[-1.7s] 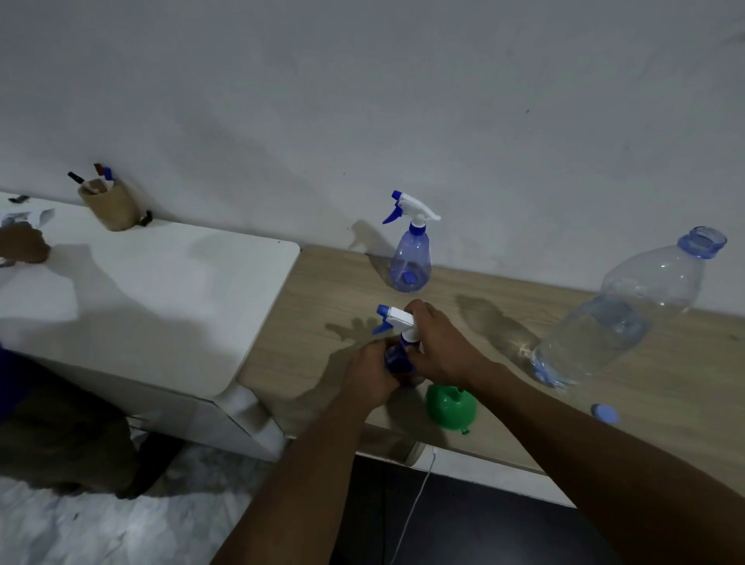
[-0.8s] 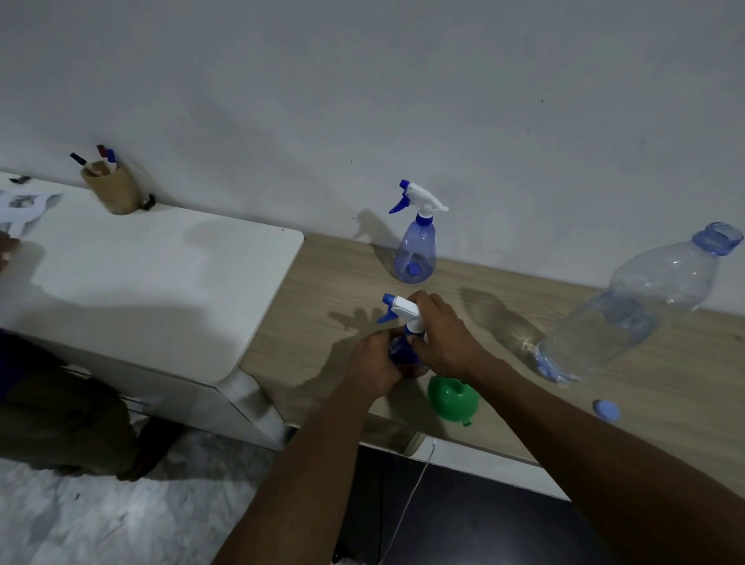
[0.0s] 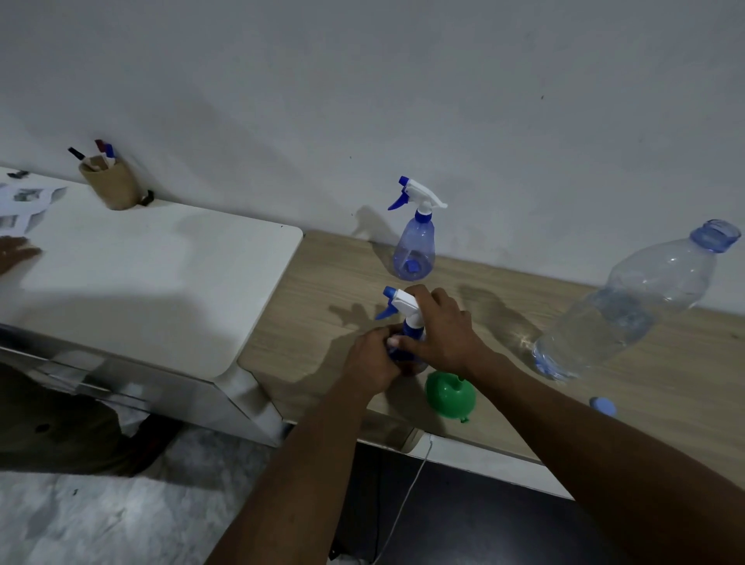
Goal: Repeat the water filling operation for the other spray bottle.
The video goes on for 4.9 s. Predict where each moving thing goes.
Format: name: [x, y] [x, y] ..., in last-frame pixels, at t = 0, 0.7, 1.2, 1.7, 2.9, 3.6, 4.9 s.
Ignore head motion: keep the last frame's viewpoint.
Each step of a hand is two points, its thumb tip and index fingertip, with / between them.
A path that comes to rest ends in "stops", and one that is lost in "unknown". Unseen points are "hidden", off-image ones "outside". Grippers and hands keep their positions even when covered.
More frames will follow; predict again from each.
white and blue trigger spray head: [403, 304] [406, 304] [402, 305] [467, 242] [470, 349] stops
green plastic funnel: [451, 394] [451, 394] [451, 394] [451, 394] [451, 394] [448, 393] [436, 291]
right hand: [394, 337]/[406, 295] [398, 340]/[407, 294] [410, 337]/[402, 301] [458, 253]/[468, 247] [487, 362]/[485, 348] [447, 393]/[444, 372] [454, 297]/[468, 289]

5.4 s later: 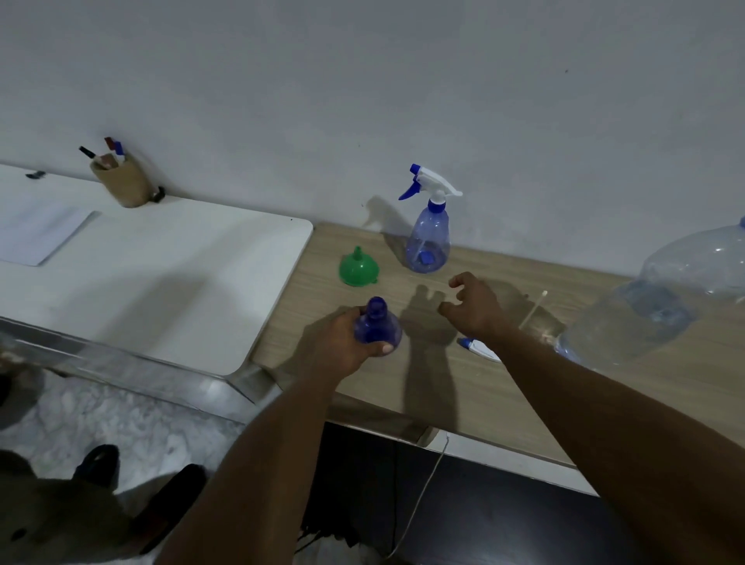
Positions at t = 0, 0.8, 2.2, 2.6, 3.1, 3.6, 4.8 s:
small round blue spray bottle: [377, 326] [350, 314] [447, 354] [442, 358] [443, 357] [446, 357] [459, 359]
green plastic funnel: [359, 268] [327, 271] [469, 302] [452, 321] [458, 322] [460, 319] [470, 320]
large clear plastic water bottle: [659, 301] [659, 301] [659, 301] [659, 301] [659, 301] [659, 301] [635, 301]
left hand: [388, 351]/[374, 321] [368, 335]/[350, 302] [466, 384]/[442, 340] [466, 383]/[440, 349] [462, 382]/[443, 344] [462, 381]/[444, 345] [476, 376]/[451, 344]
right hand: [439, 306]/[451, 286] [340, 280]/[324, 262] [469, 312]/[500, 304] [453, 354]/[478, 325] [449, 351]/[477, 302] [467, 334]/[490, 293] [597, 302]/[636, 274]

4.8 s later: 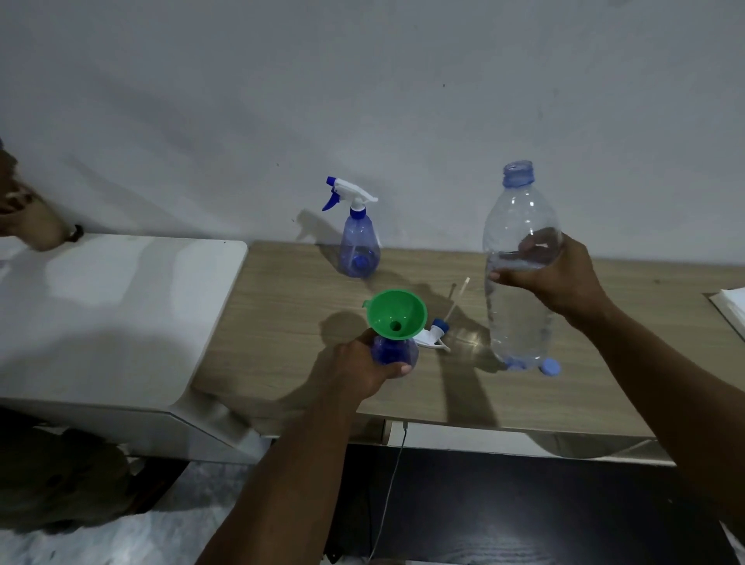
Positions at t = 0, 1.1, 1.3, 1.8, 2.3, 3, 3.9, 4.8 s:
large clear plastic water bottle: [520, 274] [506, 310] [506, 310] [508, 310] [509, 309] [518, 277] [534, 263] [534, 263]
right hand: [493, 279]/[521, 251] [498, 331]/[496, 290] [501, 331]/[499, 291] [504, 328]/[501, 290] [504, 328]/[503, 290] [492, 279]/[524, 252] [424, 346]/[468, 306] [375, 337]/[400, 264]

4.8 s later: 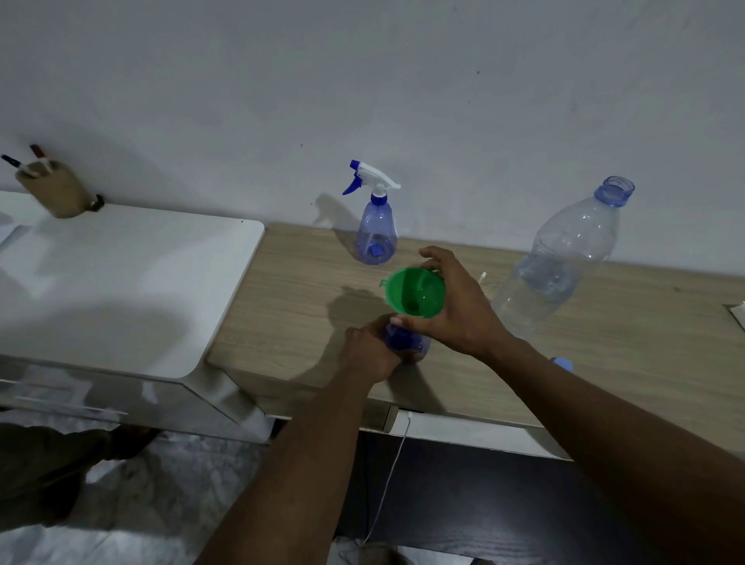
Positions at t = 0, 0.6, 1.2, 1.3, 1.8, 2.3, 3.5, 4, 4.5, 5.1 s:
small round blue spray bottle: [405, 340] [404, 339] [407, 333] [407, 333] [407, 334] [399, 331] [396, 327] [398, 327] [393, 327] [391, 331]
white and blue trigger spray head: [447, 329] [447, 329] [447, 329] [447, 329] [447, 329] [437, 322] [456, 230] [422, 213] [385, 280] [381, 289]
green plastic funnel: [416, 292] [419, 300] [444, 317] [450, 323] [451, 364] [445, 364] stops
left hand: [427, 353]/[404, 325] [424, 352]/[400, 319] [423, 356]/[400, 318] [423, 356]/[400, 319] [422, 356]/[402, 321] [418, 353]/[393, 321] [413, 346]/[388, 314] stops
right hand: [393, 322]/[421, 251] [405, 327]/[422, 265] [445, 327]/[452, 307] [448, 339]/[459, 317] [440, 387]/[465, 358] [445, 326]/[438, 313] [443, 247]/[449, 233] [415, 225]/[417, 214] [393, 304]/[395, 289] [388, 314]/[392, 289]

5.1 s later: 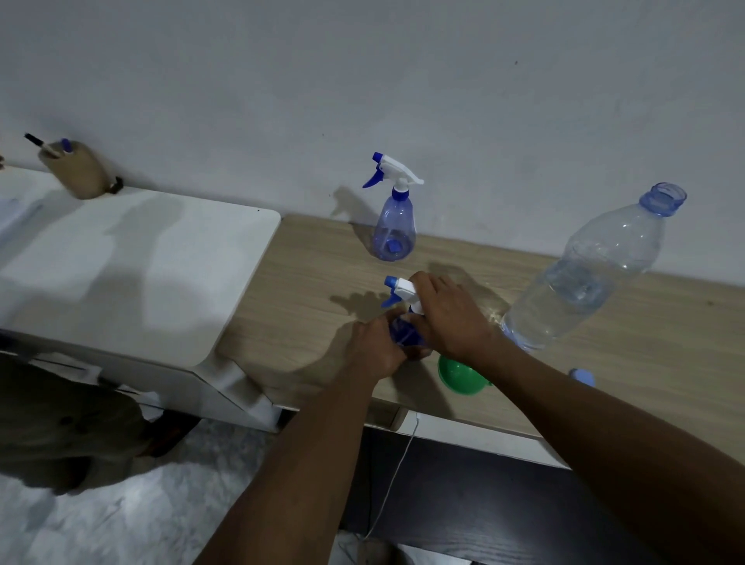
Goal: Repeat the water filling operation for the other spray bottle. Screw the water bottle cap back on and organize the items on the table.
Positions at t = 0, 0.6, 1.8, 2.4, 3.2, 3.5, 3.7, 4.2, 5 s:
small round blue spray bottle: [406, 332] [408, 331] [429, 417] [420, 409] [423, 414] [419, 401] [412, 369] [451, 255] [454, 248]
white and blue trigger spray head: [403, 292] [407, 289] [437, 334] [427, 326] [424, 329] [423, 314] [424, 280] [454, 198] [458, 203]
left hand: [430, 348]/[406, 315] [432, 349]/[408, 316] [447, 403]/[424, 410] [427, 381]/[424, 394] [433, 390]/[424, 404] [426, 379]/[423, 390] [427, 354]/[415, 353] [451, 269]/[443, 250] [459, 282]/[453, 259]
right hand: [404, 315]/[410, 289] [409, 311]/[416, 288] [444, 308]/[424, 319] [435, 301]/[415, 313] [427, 307]/[411, 334] [426, 301]/[409, 307] [429, 282]/[433, 286] [451, 199]/[461, 197] [464, 211]/[471, 186]

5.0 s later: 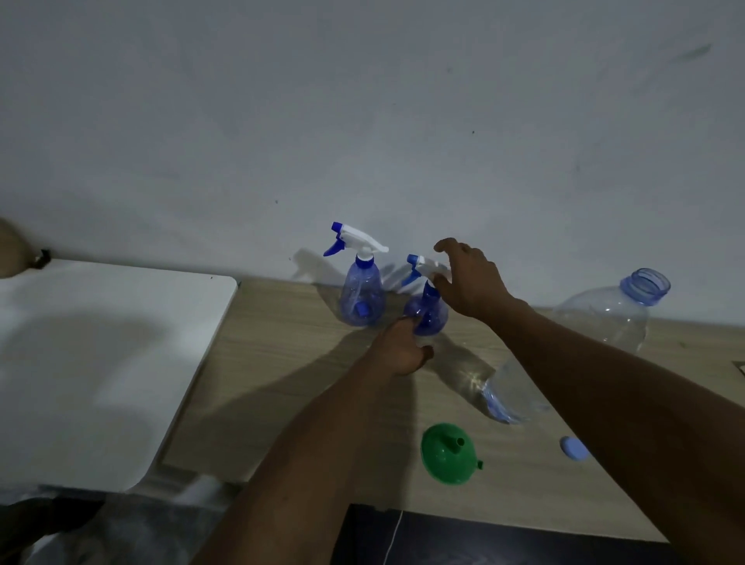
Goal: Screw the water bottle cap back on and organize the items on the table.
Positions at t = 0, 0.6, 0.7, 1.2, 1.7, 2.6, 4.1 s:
large clear plastic water bottle: [579, 341] [579, 341] [579, 341] [589, 364] [587, 362] [582, 365] [594, 374]
light blue bottle cap: [573, 447] [573, 447] [573, 447] [573, 447] [567, 451] [659, 272] [646, 283]
left hand: [435, 352]/[427, 324] [563, 391]/[511, 313] [604, 387]/[538, 300] [631, 367]/[577, 297] [623, 365]/[571, 294] [624, 357]/[558, 292] [584, 413]/[530, 336]
right hand: [433, 277]/[439, 250] [519, 256]/[513, 256] [571, 244]/[564, 244] [674, 303]/[655, 307] [570, 452]/[557, 444] [624, 278]/[673, 282] [618, 294]/[615, 294]

